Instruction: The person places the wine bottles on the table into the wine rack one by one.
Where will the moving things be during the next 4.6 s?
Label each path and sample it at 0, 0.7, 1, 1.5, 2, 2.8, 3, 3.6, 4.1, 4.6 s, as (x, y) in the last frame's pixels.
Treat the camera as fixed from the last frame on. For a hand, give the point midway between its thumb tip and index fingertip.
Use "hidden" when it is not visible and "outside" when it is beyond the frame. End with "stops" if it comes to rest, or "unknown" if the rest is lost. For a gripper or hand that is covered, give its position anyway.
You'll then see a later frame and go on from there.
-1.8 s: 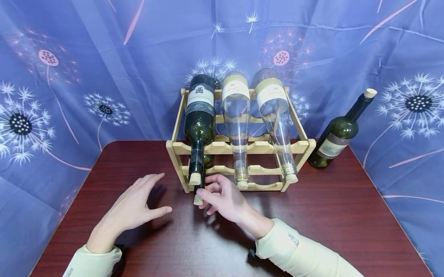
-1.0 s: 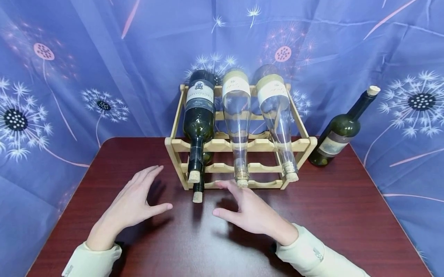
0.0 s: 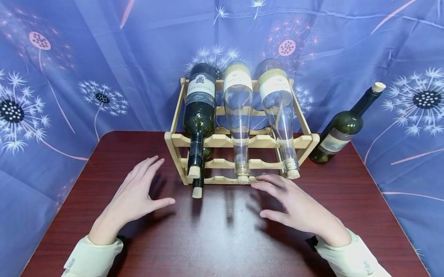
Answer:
right hand: (259, 200) (287, 192) (296, 188) (306, 178) (314, 171) (326, 161) (328, 159) (336, 153) (338, 145) (341, 137)

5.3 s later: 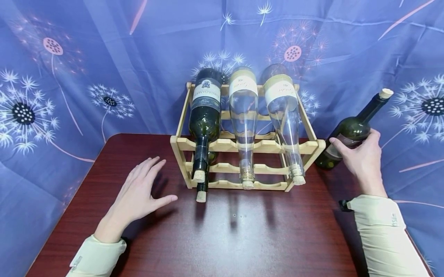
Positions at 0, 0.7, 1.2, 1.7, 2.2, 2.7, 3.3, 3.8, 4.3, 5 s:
dark green wine bottle with brown and cream label: (349, 135) (350, 141) (356, 147) (359, 153) (358, 163) (352, 172) (346, 179) (333, 185) (322, 192) (306, 199)
right hand: (353, 133) (355, 139) (359, 146) (361, 155) (360, 165) (350, 172) (341, 175) (330, 181) (320, 187) (306, 193)

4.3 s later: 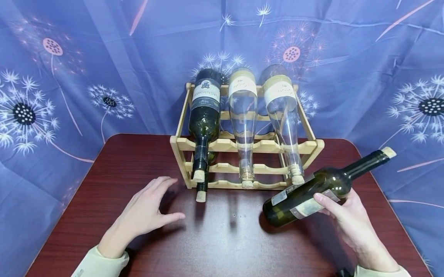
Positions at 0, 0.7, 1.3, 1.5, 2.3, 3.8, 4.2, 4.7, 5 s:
dark green wine bottle with brown and cream label: (321, 192) (305, 198) (294, 201) (290, 202) (277, 201) (262, 207) (261, 207) (257, 208) (253, 209)
left hand: (182, 198) (189, 204) (200, 211) (206, 212) (222, 218) (238, 218) (237, 217) (235, 217) (232, 217)
right hand: (319, 187) (305, 193) (295, 197) (290, 198) (277, 198) (261, 207) (260, 208) stops

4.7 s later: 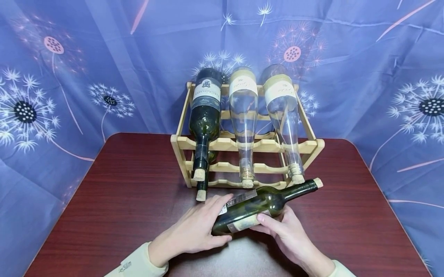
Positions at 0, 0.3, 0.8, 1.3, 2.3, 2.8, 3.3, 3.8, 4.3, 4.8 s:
dark green wine bottle with brown and cream label: (257, 207) (253, 208) (248, 207) (244, 209) (242, 215) (243, 220) (245, 224) (245, 226) (247, 226) (254, 224)
left hand: (235, 216) (232, 216) (226, 216) (222, 216) (220, 221) (221, 225) (221, 229) (220, 231) (220, 230) (218, 228)
right hand: (258, 209) (261, 211) (270, 213) (275, 220) (277, 211) (273, 213) (272, 218) (272, 220) (273, 220) (282, 223)

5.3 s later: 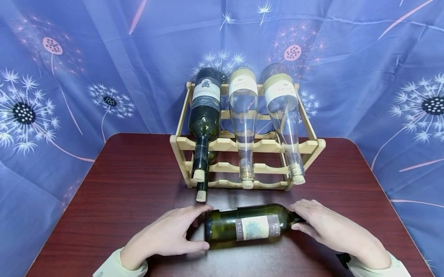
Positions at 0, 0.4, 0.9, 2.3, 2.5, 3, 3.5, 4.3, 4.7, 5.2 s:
dark green wine bottle with brown and cream label: (262, 222) (266, 217) (268, 212) (272, 200) (271, 199) (269, 197) (266, 197) stops
left hand: (213, 225) (207, 223) (197, 221) (177, 195) (175, 194) (173, 190) (171, 189) unknown
right hand: (290, 221) (295, 217) (296, 214) (297, 217) (295, 218) (292, 218) (292, 226) (294, 232) (292, 233) (288, 237)

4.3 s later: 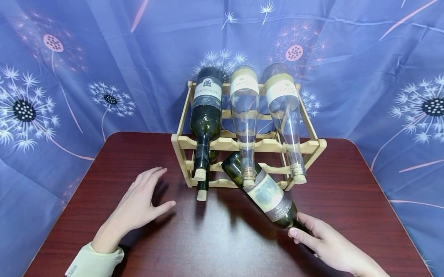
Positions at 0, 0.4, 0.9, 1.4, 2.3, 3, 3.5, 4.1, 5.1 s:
dark green wine bottle with brown and cream label: (268, 197) (267, 197) (265, 197) (262, 194) (253, 184) (249, 176) (246, 167) (244, 158) (242, 146)
right hand: (294, 231) (292, 232) (289, 236) (282, 237) (268, 228) (262, 225) (255, 216) (251, 205) (245, 185)

